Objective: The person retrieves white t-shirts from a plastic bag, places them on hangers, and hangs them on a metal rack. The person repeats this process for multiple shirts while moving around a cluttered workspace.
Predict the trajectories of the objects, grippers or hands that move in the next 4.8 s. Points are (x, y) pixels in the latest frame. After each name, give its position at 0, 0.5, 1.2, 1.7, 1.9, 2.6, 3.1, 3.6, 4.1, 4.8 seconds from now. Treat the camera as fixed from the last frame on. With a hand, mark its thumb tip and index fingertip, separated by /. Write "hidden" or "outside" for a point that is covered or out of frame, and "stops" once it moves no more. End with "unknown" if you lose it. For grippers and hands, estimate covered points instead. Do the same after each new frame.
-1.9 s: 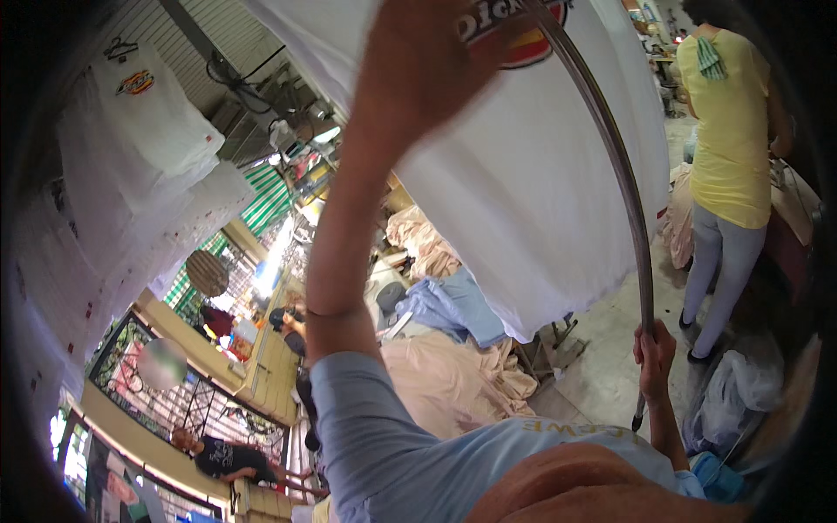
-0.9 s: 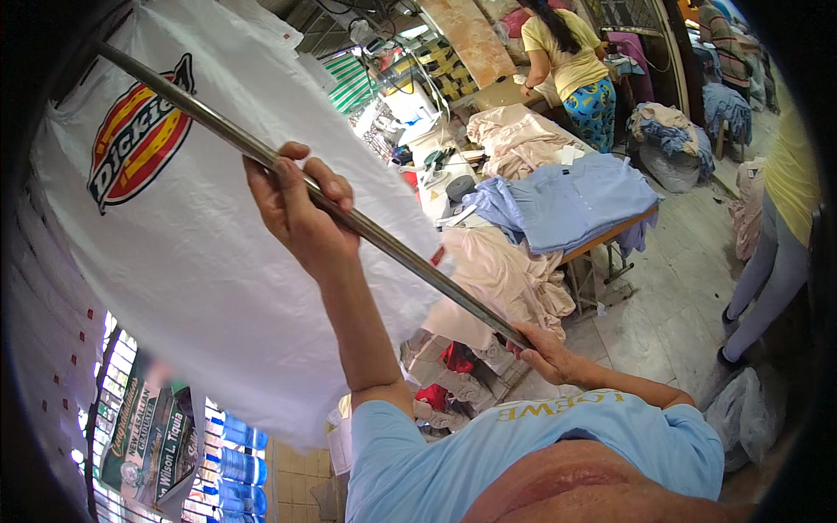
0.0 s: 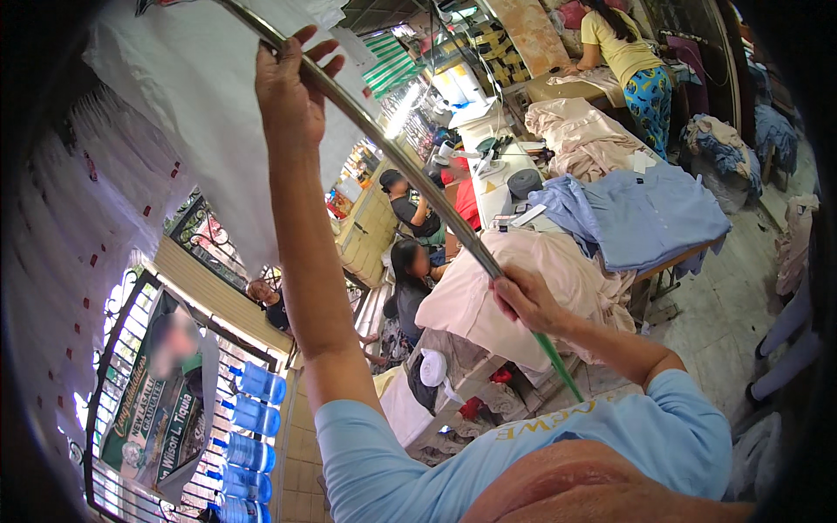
white Dickies t-shirt on hanger: (216, 111) (261, 41) (296, 30) (285, 23) (289, 18) hidden hidden hidden hidden hidden
long metal pole with green handle: (386, 146) (406, 78) (401, 49) (393, 22) (388, 16) (421, 40) (425, 51) (363, 64) (317, 269) (310, 521)
left hand: (293, 38)/(289, 28) (372, 38)/(368, 27) (419, 36)/(409, 32) (391, 7)/(385, 0) outside outside (376, 2)/outside (329, 21)/(338, 16) (188, 146)/(211, 132) (337, 507)/(343, 500)
right hand: (497, 281)/(494, 292) (464, 137)/(464, 160) (426, 72)/(425, 90) (398, 30)/(399, 48) (384, 14)/(387, 33) outside/(369, 9) (382, 3)/(381, 25) (369, 75)/(371, 98) (424, 310)/(410, 315) (592, 392)/(594, 390)

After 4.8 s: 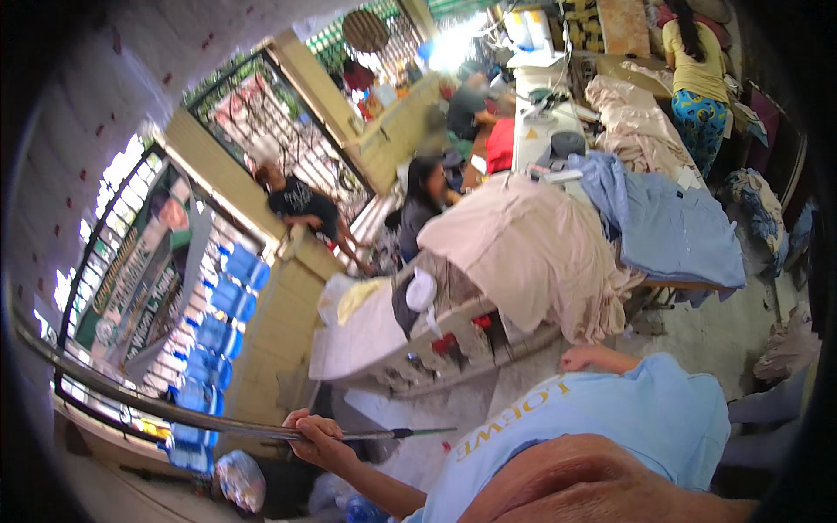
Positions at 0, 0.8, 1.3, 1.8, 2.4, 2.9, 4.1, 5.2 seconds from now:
long metal pole with green handle: (262, 431) (344, 503) (305, 514) (290, 485) (264, 452) (246, 431) (221, 351) (221, 351)
left hand: (292, 422)/(300, 413) (315, 520)/(338, 522) outside (275, 504)/(290, 504) (256, 463)/(267, 465) (251, 433)/(255, 433) (279, 324)/(281, 324) (368, 321)/(371, 320)
right hand: (562, 372)/(564, 371) (540, 379)/(539, 377) (492, 358)/(491, 357) (392, 380)/(388, 381) (346, 373)/(344, 371) (325, 357)/(325, 358) (308, 338)/(310, 336) (333, 357)/(336, 357)

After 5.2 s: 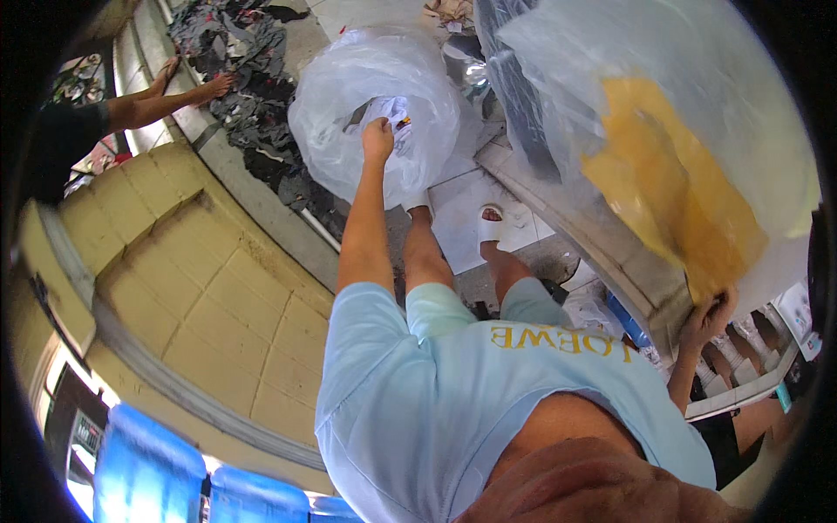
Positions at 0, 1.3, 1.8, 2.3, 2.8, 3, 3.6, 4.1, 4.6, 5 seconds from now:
white sleeveless Dickies shirt: (390, 120) (371, 154) outside (458, 470) (460, 467) (431, 492) (326, 456) (340, 502) (254, 394) (178, 431)
left hand: (389, 125)/(386, 120) (258, 110)/(281, 113) unknown

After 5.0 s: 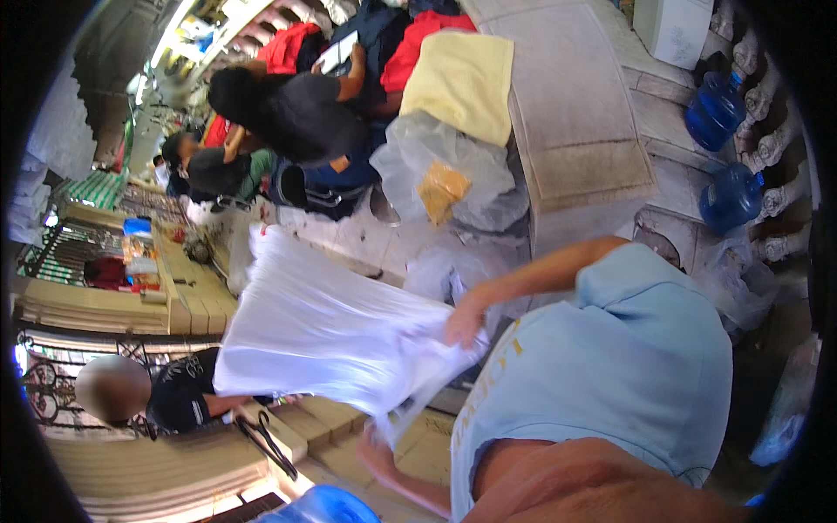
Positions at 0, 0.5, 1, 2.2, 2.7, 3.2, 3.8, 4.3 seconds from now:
white sleeveless Dickies shirt: (340, 333) (435, 394) (396, 439) (347, 460) (341, 459) (356, 436) (382, 405) (397, 396)
black plastic hanger: hidden hidden hidden (241, 464) (385, 333) (321, 395) (294, 372) (304, 368)
left hand: (316, 456)/(301, 440) (377, 470)/(358, 462) (398, 483)/(377, 474) (369, 490)/(352, 486) (308, 485)/(285, 478) (297, 457)/(279, 440) (287, 416)/(274, 407) (286, 436)/(269, 426)
right hand: (417, 334)/(399, 326) (485, 312)/(463, 310) (383, 340)/(379, 332) (243, 441)/(236, 443) (358, 346)/(357, 348) (317, 388)/(307, 395) (295, 367)/(278, 346) (409, 348)/(390, 338)

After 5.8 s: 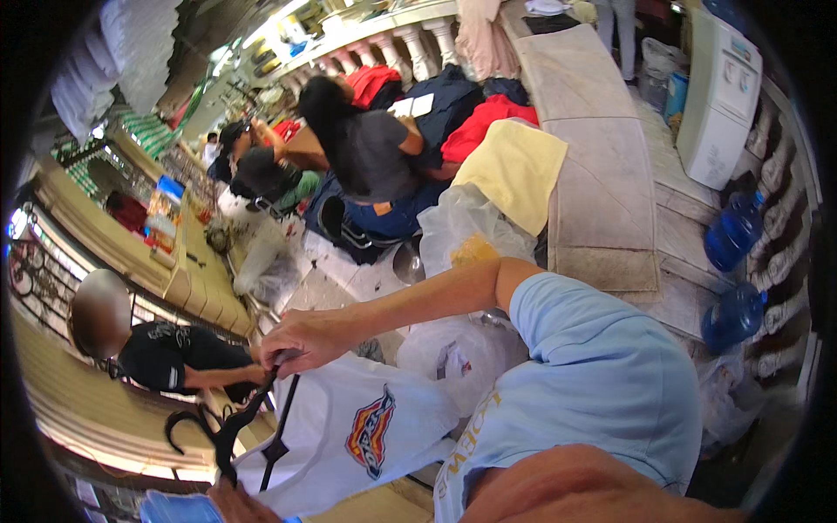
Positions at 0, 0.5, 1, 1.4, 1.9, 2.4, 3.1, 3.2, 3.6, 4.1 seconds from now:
white sleeveless Dickies shirt: (360, 431) (372, 381) (364, 379) (355, 388) (375, 394) (395, 403) (373, 427) (365, 426) (442, 479) outside
black plastic hanger: (246, 425) (266, 363) (271, 345) (277, 334) (300, 349) (320, 350) (279, 363) (259, 356) (354, 470) outside
left hand: (242, 479)/(228, 468) (260, 424)/(247, 408) (259, 397)/(249, 384) (276, 420)/(256, 412) (266, 433)/(265, 421) (292, 430)/(280, 438) (281, 437)/(263, 432) (269, 443)/(250, 439) outside outside
right hand: (294, 372)/(278, 364) (306, 287)/(296, 284) (311, 305)/(294, 297) (322, 292)/(306, 283) (337, 300)/(322, 296) (358, 309)/(343, 305) (327, 287)/(313, 289) (317, 265)/(299, 266) (359, 391)/(349, 396) outside

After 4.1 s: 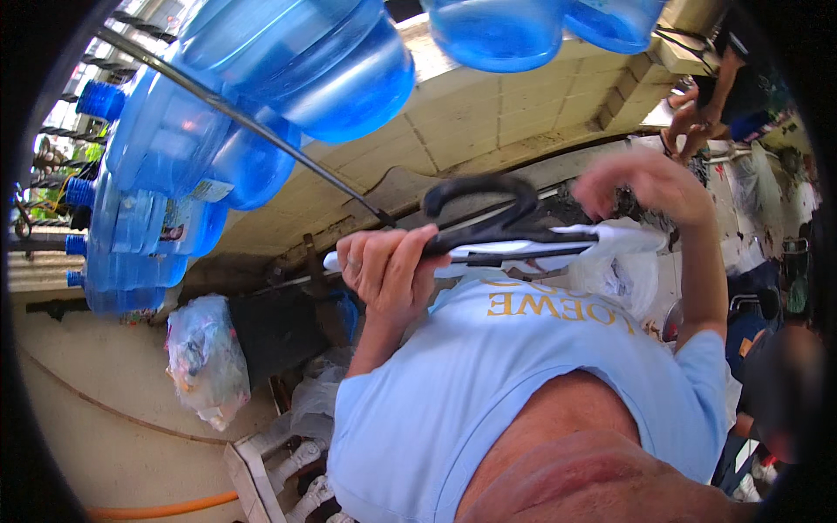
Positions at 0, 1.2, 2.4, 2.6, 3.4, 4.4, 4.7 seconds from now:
long metal pole with green handle: (281, 144) (647, 85) (797, 301) (793, 277) (796, 279) hidden hidden
white sleeveless Dickies shirt: (549, 255) (503, 273) hidden hidden (797, 196) hidden hidden
black plastic hanger: (504, 235) (311, 247) hidden hidden hidden hidden hidden
left hand: (447, 249)/(424, 228) (268, 269)/(238, 240) unknown
right hand: (636, 183)/(586, 199) (603, 79)/(592, 80) unknown

